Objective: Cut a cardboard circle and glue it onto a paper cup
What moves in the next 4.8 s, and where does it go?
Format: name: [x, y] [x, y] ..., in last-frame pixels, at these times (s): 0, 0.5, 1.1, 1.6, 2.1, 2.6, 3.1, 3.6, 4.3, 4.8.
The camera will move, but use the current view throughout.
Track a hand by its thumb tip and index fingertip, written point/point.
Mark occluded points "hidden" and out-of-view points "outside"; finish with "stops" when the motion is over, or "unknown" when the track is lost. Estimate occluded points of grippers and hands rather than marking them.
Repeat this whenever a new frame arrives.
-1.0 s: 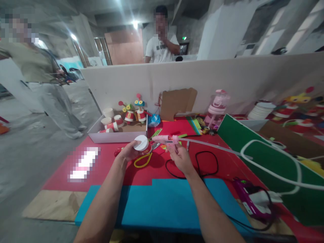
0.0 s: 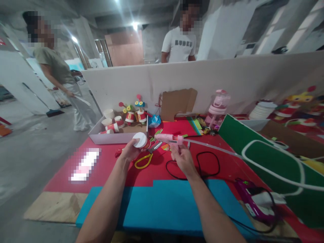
pink hot glue gun: [172, 140] [164, 146] [161, 147] [159, 148] [160, 148] [161, 147] [162, 147] [163, 146] [164, 146] [168, 144]
right hand: [171, 146]/[168, 149] [161, 152]/[160, 147] [160, 153]/[159, 149] [159, 154]/[157, 150] [159, 154]/[158, 150] [161, 153]/[160, 149] [161, 153]/[160, 149] [161, 153]/[161, 149] [163, 151]/[162, 148] [166, 149]/[164, 145]

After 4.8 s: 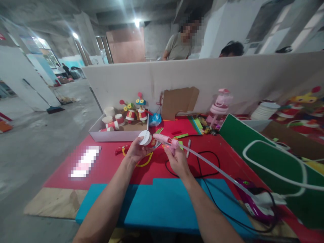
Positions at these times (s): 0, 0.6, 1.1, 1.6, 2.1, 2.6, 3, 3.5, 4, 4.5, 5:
red and white paper cup with white cardboard circle: [146, 139] [147, 139] [147, 139] [147, 139] [150, 140] [157, 147] [159, 147] [159, 147] [159, 145] [162, 146] [164, 147]
pink hot glue gun: [169, 142] [193, 137] [199, 137] [201, 140] [203, 143] stops
left hand: [144, 138]/[147, 136] [144, 138]/[147, 136] [144, 138]/[147, 136] [145, 138]/[147, 136] [150, 140]/[147, 133] [158, 147]/[155, 135] [158, 149]/[155, 134] [159, 148]/[155, 133] [160, 147]/[154, 132] [158, 155]/[163, 137] [161, 151]/[158, 134]
right hand: [166, 147]/[165, 143] [190, 137]/[190, 143] [194, 137]/[191, 142] unknown

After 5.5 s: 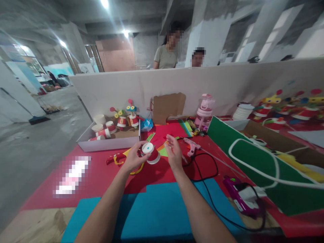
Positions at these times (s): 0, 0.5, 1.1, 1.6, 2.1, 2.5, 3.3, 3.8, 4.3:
red and white paper cup with white cardboard circle: [151, 153] [161, 159] [158, 155] [159, 158] stops
left hand: [150, 154]/[149, 144] [163, 161]/[162, 151] [158, 156]/[156, 148] [160, 160]/[160, 150] [161, 161]/[161, 150] [162, 162]/[161, 150] [152, 159]/[150, 155] [150, 155]/[151, 156] [149, 156]/[148, 155]
right hand: [166, 144]/[167, 136] [178, 141]/[177, 138] [176, 142]/[174, 140] [172, 144]/[168, 142] [170, 145]/[166, 144] [163, 150]/[160, 148] [162, 152]/[160, 151] [164, 151]/[161, 150] [165, 150]/[161, 149]

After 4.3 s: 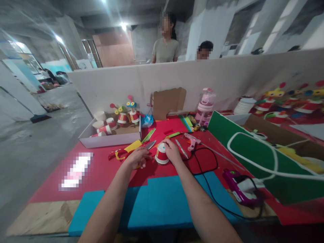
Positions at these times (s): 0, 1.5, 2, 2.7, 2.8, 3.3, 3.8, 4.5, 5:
red and white paper cup with white cardboard circle: [162, 153] [162, 155] [164, 153] [164, 152] [164, 152] [150, 143] [153, 145] [162, 138] [154, 143]
left hand: [149, 151]/[149, 150] [154, 152]/[154, 152] [156, 165]/[158, 146] [156, 161]/[168, 147] [156, 161]/[169, 147] [150, 148]/[144, 133] [151, 147]/[148, 136] [151, 147]/[147, 150] [145, 140]/[148, 136]
right hand: [165, 145]/[162, 145] [165, 145]/[161, 147] [168, 143]/[164, 146] [168, 141]/[164, 144] [168, 139]/[163, 143] [154, 153]/[156, 132] [159, 142]/[155, 136] [167, 137]/[168, 133] [159, 141]/[159, 137]

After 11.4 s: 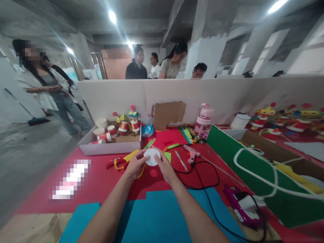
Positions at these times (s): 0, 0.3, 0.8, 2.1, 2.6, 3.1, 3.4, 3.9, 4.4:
left hand: [150, 156]/[150, 151] [152, 157]/[152, 152] [153, 158]/[154, 151] [153, 156]/[152, 150] [153, 157]/[153, 149] [152, 157]/[153, 150] [157, 165]/[154, 147] stops
right hand: [155, 154]/[153, 147] [155, 154]/[153, 150] [155, 155]/[153, 151] [157, 154]/[156, 147] [163, 151]/[157, 146] [161, 152]/[156, 147] [162, 151]/[157, 147] [160, 153]/[158, 144] [151, 160]/[153, 146]

